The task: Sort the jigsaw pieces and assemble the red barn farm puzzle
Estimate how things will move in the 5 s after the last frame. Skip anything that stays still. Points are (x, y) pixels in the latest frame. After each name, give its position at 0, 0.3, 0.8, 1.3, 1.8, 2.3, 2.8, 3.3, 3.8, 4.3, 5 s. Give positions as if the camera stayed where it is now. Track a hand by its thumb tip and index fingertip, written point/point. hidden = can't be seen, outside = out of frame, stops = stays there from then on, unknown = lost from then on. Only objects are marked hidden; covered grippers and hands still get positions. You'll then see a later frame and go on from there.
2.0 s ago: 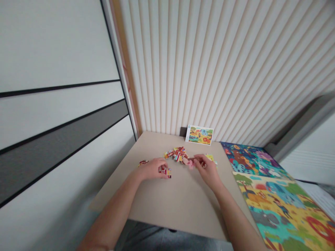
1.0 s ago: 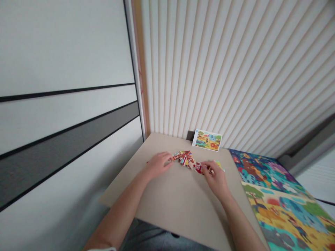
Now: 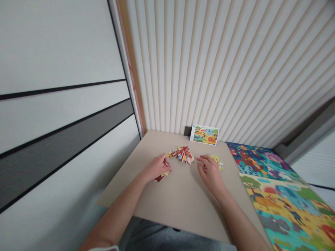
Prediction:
pile of red and yellow jigsaw pieces: (182, 154) (182, 154) (182, 154) (182, 154) (182, 154) (182, 154) (182, 154) (182, 154) (182, 154) (182, 155) (174, 149)
pile of green and pink jigsaw pieces: (216, 162) (216, 162) (216, 162) (216, 162) (216, 162) (216, 162) (216, 162) (216, 162) (216, 162) (216, 162) (208, 159)
brown and green striped jigsaw piece: hidden hidden hidden hidden hidden hidden (160, 176) (160, 176) (165, 185) (177, 180) (203, 160)
left hand: (173, 169)/(167, 165) (180, 167)/(178, 164) (183, 171)/(185, 162) (182, 167)/(183, 158) (181, 166)/(184, 159) (181, 167)/(183, 160) (173, 151)/(173, 148) (161, 148)/(164, 145) (170, 156)/(173, 153) (172, 159)/(175, 152) (184, 155)/(184, 151)
right hand: (199, 164)/(196, 160) (186, 173)/(183, 166) (189, 167)/(185, 164) (208, 157)/(205, 153) (193, 165)/(190, 162) (193, 165)/(190, 165) (199, 166)/(199, 163) (167, 194)/(162, 180) (170, 189)/(165, 186) (180, 184)/(176, 173) (198, 165)/(199, 153)

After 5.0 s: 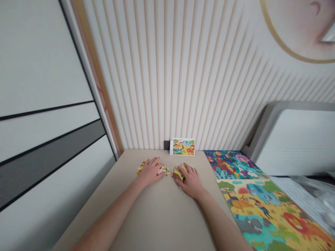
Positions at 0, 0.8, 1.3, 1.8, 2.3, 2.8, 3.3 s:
pile of red and yellow jigsaw pieces: (152, 167) (144, 165) (139, 165) stops
pile of green and pink jigsaw pieces: (181, 174) (165, 195) (165, 203) (165, 203) (165, 203) (165, 203) (166, 217)
brown and green striped jigsaw piece: (177, 176) (142, 208) stops
pale blue sky jigsaw piece: hidden hidden (176, 168) (176, 175) (195, 169) stops
red barn window jigsaw piece: hidden (155, 200) (154, 213) stops
left hand: (164, 172)/(164, 167) (161, 174)/(164, 171) (155, 171)/(157, 169) (167, 182)/(174, 178) (167, 182)/(170, 176) (168, 191)/(166, 183) (170, 194)/(166, 194)
right hand: (178, 181)/(178, 167) (169, 193)/(165, 182) (178, 176)/(175, 172) (178, 181)/(177, 174) (195, 173)/(195, 166) (182, 185)/(182, 176) (184, 176)/(180, 168)

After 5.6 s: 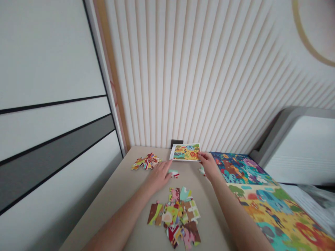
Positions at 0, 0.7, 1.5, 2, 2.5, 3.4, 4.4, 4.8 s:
puzzle picture booklet: (186, 152) (181, 172) (189, 168) (175, 162) (191, 160) hidden (186, 149) (186, 149)
left hand: (171, 173)/(173, 161) (168, 166)/(168, 163) (169, 165)/(167, 155) (155, 156)/(156, 152) (170, 165)/(171, 160) (164, 169)/(167, 161) (169, 175)/(175, 173) (171, 177)/(173, 176)
right hand: (198, 157)/(197, 155) (197, 169)/(197, 172) (207, 165)/(205, 159) (204, 175)/(197, 180) (211, 172)/(198, 162) unknown

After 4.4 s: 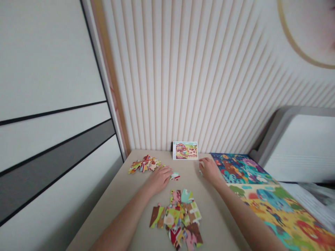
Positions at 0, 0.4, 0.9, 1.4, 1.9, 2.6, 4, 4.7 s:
sky and green hill jigsaw piece: (187, 196) (187, 196) (186, 196) (187, 198) (191, 189) (193, 188) (189, 174) (189, 174)
left hand: (170, 177)/(175, 174) (172, 179)/(174, 178) (182, 192)/(184, 189) (185, 200)/(187, 197) (185, 199)/(190, 188) (173, 179)/(174, 177) (181, 221)/(175, 206) (175, 215)/(178, 205)
right hand: (201, 164)/(200, 161) (205, 179)/(202, 174) (194, 204)/(190, 200) (192, 201)/(187, 196) (194, 193)/(190, 185) (195, 195)/(191, 184) (192, 227)/(184, 207) (181, 238)/(177, 235)

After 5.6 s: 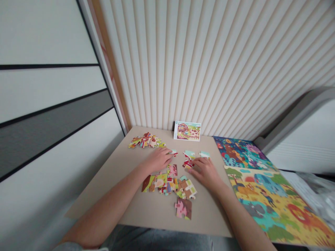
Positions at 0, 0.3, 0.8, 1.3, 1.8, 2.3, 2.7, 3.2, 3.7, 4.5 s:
red barn window jigsaw piece: (188, 164) (187, 165) (184, 163) (174, 156) stops
pink pig and mud jigsaw piece: (183, 208) (183, 208) (183, 208) (183, 208) (183, 208) (183, 208) (183, 208) (184, 211) (185, 215) (170, 212)
white fence jigsaw piece: (189, 188) (189, 188) (189, 188) (189, 188) (189, 188) (189, 188) (190, 194) (198, 190) stops
left hand: (172, 160)/(174, 159) (171, 159)/(174, 158) (170, 155)/(171, 156) (170, 153)/(173, 151) (171, 155)/(173, 155) (171, 158)/(174, 155) (173, 157)/(175, 155) (172, 202)/(181, 192) (164, 192)/(171, 185) (168, 230)/(171, 220)
right hand: (190, 170)/(190, 164) (190, 170)/(188, 165) (187, 169)/(184, 163) (175, 163)/(172, 159) (178, 173)/(172, 172) (188, 165)/(182, 163) (190, 202)/(184, 184) (188, 215)/(185, 203) (187, 212)/(186, 205) (199, 197)/(195, 186)

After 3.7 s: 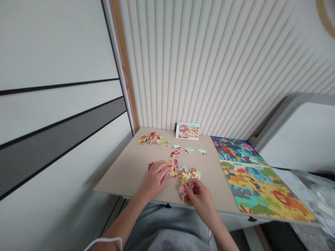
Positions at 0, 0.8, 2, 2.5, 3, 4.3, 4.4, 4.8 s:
pink pig and mud jigsaw piece: (184, 192) (173, 191) (170, 190) stops
white fence jigsaw piece: (195, 174) (196, 174) (211, 190) stops
left hand: (168, 173)/(173, 169) (171, 201)/(173, 194) (172, 174)/(179, 169) (176, 150)/(178, 147) (175, 150)/(178, 147) (174, 148)/(176, 147) (175, 149)/(176, 148) (169, 174)/(170, 165)
right hand: (186, 186)/(185, 184) (195, 180)/(193, 172) (213, 177)/(208, 170) (199, 151)/(197, 149) (192, 153)/(190, 153) (199, 154)/(195, 152) stops

